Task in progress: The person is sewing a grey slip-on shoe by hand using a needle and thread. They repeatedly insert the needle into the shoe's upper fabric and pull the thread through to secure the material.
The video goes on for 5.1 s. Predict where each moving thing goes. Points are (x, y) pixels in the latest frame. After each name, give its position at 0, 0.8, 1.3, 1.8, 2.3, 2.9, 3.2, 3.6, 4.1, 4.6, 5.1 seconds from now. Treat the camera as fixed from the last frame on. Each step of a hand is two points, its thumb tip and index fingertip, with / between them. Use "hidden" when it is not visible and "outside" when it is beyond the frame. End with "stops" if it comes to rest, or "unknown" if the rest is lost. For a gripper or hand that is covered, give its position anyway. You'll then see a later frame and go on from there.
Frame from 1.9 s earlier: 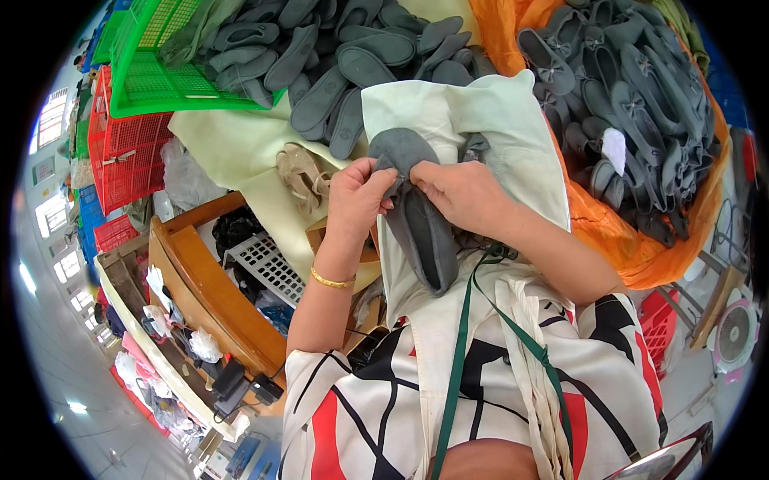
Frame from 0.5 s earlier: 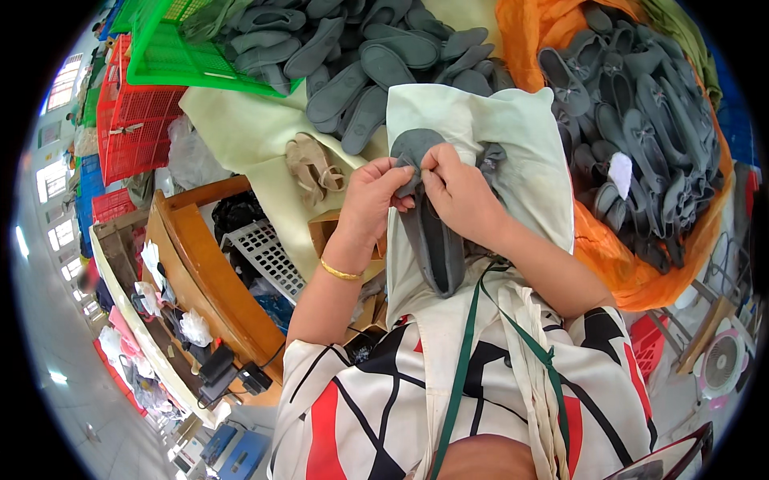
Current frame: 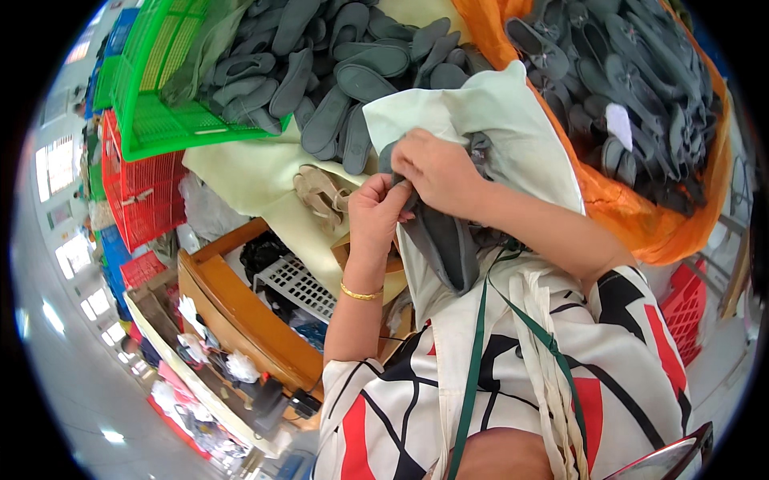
grey slip-on shoe with bow: (434, 226) (425, 214) (433, 214) (436, 222) (439, 241) (479, 257) (479, 254) (477, 258) (473, 259) (480, 253) (480, 255)
sewing needle with thread: hidden hidden hidden (401, 147) (424, 203) (567, 201) hidden hidden hidden (512, 203) (531, 307)
left hand: (407, 182)/(407, 188) (381, 184)/(382, 196) (416, 205)/(417, 184) (413, 190)/(400, 161) (433, 190)/(429, 179) (503, 211)/(489, 207) (503, 221)/(485, 224) (489, 222)/(480, 221) (480, 213)/(479, 215) (493, 222)/(473, 224) (493, 216)/(482, 196)
right hand: (401, 157)/(406, 158) (476, 144)/(468, 136) (473, 162)/(488, 161) (409, 135)/(404, 142) (433, 191)/(429, 207) (568, 214)/(562, 207) (537, 283)/(535, 281) (511, 218)/(510, 214) (502, 216)/(504, 215) (522, 204)/(523, 201) (541, 307)/(537, 301)

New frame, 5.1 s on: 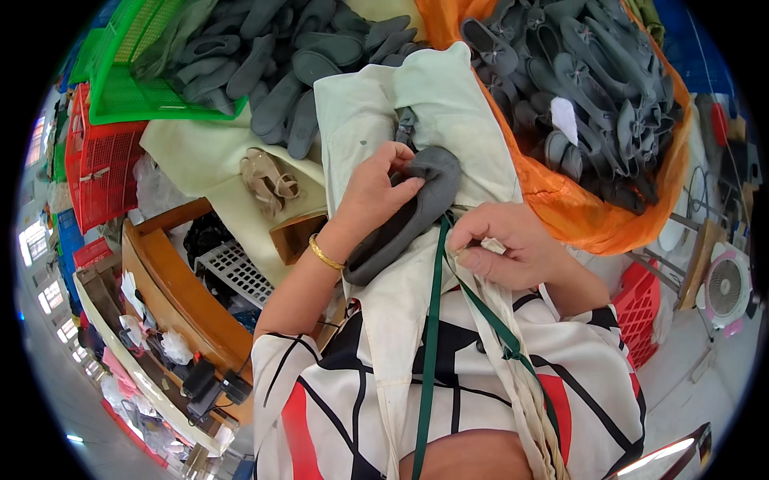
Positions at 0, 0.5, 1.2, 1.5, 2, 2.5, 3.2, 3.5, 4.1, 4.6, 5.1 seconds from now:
grey slip-on shoe with bow: (406, 218) (405, 223) (400, 225) (405, 219) (401, 225) (408, 209) (398, 208) (399, 214) (398, 239) (406, 231) (403, 230)
sewing needle with thread: (452, 254) (446, 218) (439, 180) (437, 168) hidden hidden hidden hidden hidden (437, 200) hidden
left hand: (420, 180)/(409, 159) (417, 179)/(414, 188) (419, 184)/(420, 186) (415, 189)/(414, 190) (411, 190)/(407, 189) (420, 176)/(415, 174) (408, 175)/(401, 177) (408, 174)/(406, 177) (431, 195)/(426, 191) (425, 189)/(424, 191) (422, 192)/(422, 193)
right hand: (463, 254)/(459, 247) (443, 221)/(441, 217) (429, 190)/(425, 185) (445, 170)/(445, 168) (433, 173)/(431, 172) (482, 104)/(484, 103) (455, 231)/(458, 216) (473, 227)/(472, 212) (440, 212)/(437, 199) (445, 216)/(463, 209) (442, 214)/(460, 208)

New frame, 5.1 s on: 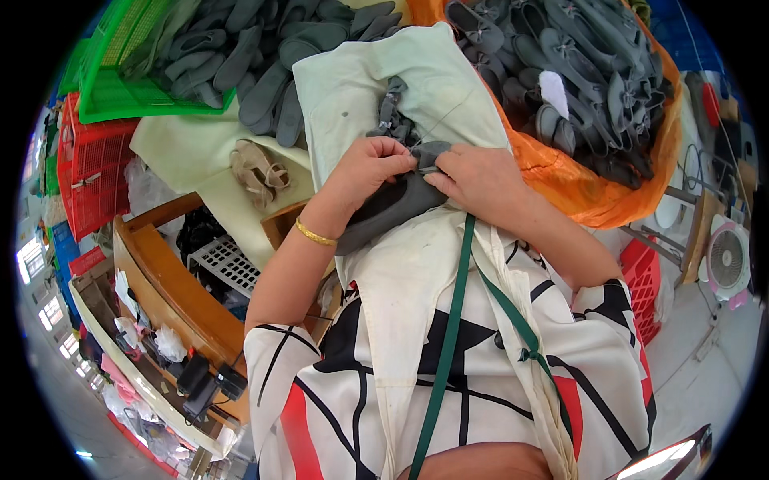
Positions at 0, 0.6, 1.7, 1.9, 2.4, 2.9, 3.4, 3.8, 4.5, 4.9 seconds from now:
grey slip-on shoe with bow: (394, 200) (394, 201) (398, 200) (414, 192) (410, 196) (404, 196) (401, 196) (401, 194) (419, 188) (401, 184)
sewing needle with thread: hidden hidden (426, 163) (425, 163) (422, 164) (410, 153) hidden hidden hidden hidden
left hand: (411, 160)/(411, 162) (412, 158)/(413, 161) (411, 154)/(410, 156) (409, 159)/(405, 154) (409, 163)/(409, 161) (405, 158)/(409, 157) (404, 153)/(406, 154) (407, 150)/(409, 152) (414, 174)/(411, 171) (390, 185)/(383, 190)
right hand: (433, 180)/(451, 174) (431, 179)/(450, 173) (432, 171)/(450, 166) (434, 165)/(449, 165) (434, 173)/(451, 170) (433, 178)/(450, 172) (431, 174)/(445, 169) (426, 171)/(442, 168) (440, 188)/(451, 184) (473, 112)/(472, 115)

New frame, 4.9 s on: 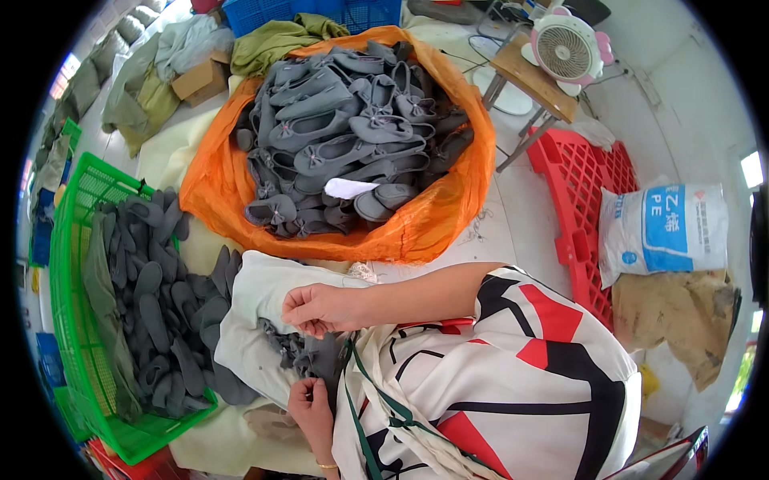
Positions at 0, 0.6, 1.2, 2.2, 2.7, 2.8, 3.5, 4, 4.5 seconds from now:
grey slip-on shoe with bow: (323, 374) (312, 375) (289, 396) (297, 93) hidden hidden hidden hidden hidden
small grey fabric bow: hidden hidden hidden hidden hidden hidden (274, 363) (286, 367) (299, 368)
sewing needle with thread: hidden hidden hidden hidden (308, 278) (307, 286) hidden hidden (298, 360)
left hand: (318, 381)/(319, 387) (325, 382)/(321, 382) (297, 395)/(297, 386) (297, 359)/(296, 359) (284, 356)/(281, 357) (280, 350)/(277, 352) (270, 367)/(275, 370) (293, 370)/(286, 363) (302, 377)/(286, 369)
right hand: (288, 320)/(291, 319) (328, 366)/(320, 361) (300, 378)/(307, 356) (344, 116)/(330, 125) (295, 262)/(308, 274) (295, 273)/(309, 283) (289, 364)/(270, 356) (282, 355)/(284, 350) (305, 350)/(301, 354)

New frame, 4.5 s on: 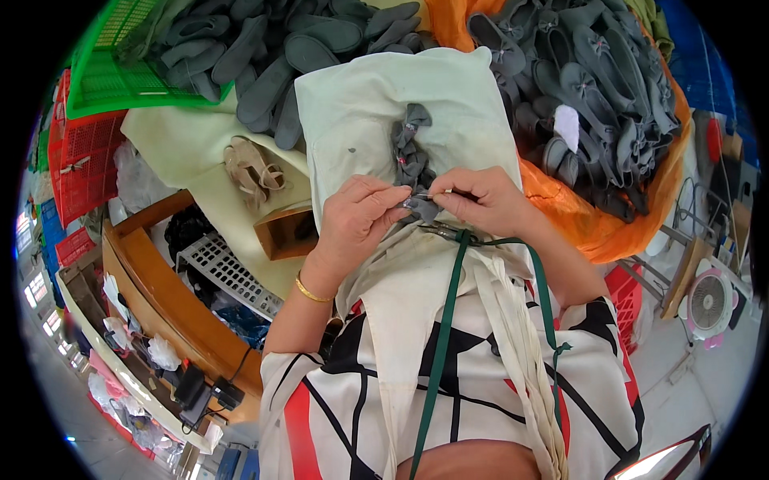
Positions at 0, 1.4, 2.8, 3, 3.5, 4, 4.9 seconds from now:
grey slip-on shoe: hidden hidden hidden hidden (343, 51) (365, 98) (345, 196)
small grey fabric bow: (416, 204) (425, 231) (412, 191) (419, 182) (462, 104) (459, 99) (446, 97)
sewing needle with thread: (423, 196) hidden (482, 140) hidden hidden hidden hidden
left hand: (403, 212)/(405, 191) (416, 236)/(417, 220) (408, 194)/(403, 186) (412, 191)/(411, 187) (325, 94)/(335, 94) (360, 100)/(348, 104) (396, 217)/(356, 208)
right hand: (444, 200)/(434, 195) (431, 225)/(429, 226) (485, 149)/(480, 133) (434, 185)/(431, 167) (480, 98)/(476, 99) (470, 96)/(469, 91) (463, 94)/(459, 98)

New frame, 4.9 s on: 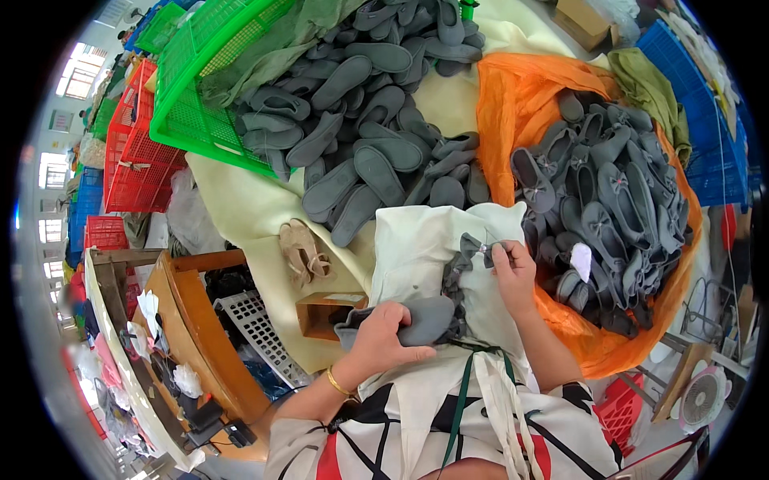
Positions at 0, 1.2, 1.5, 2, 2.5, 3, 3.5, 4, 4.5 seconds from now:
grey slip-on shoe: (399, 324) (398, 311) (399, 310) (396, 309) (397, 311) (397, 310) (396, 311) (389, 317) (434, 277)
small grey fabric bow: (483, 250) (397, 319) (399, 318) (400, 316) (403, 318) (403, 318) (402, 319) (407, 318) (446, 313)
sewing needle with thread: hidden (450, 304) (449, 301) (414, 302) (417, 305) (416, 304) hidden hidden hidden
left hand: (430, 342)/(402, 328) (397, 303)/(398, 301) (402, 298)/(403, 293) (402, 300)/(402, 297) (407, 304)/(406, 299) (402, 301)/(406, 299) (403, 300)/(406, 298) (424, 313)/(425, 304) (443, 322)/(436, 308)
right hand: (496, 249)/(492, 251) (454, 320)/(451, 320) (458, 306)/(453, 310) (429, 310)/(426, 305) (428, 309)/(428, 305) (427, 309)/(425, 305) (426, 309)/(425, 303) (424, 301)/(424, 293) (478, 294)/(475, 302)

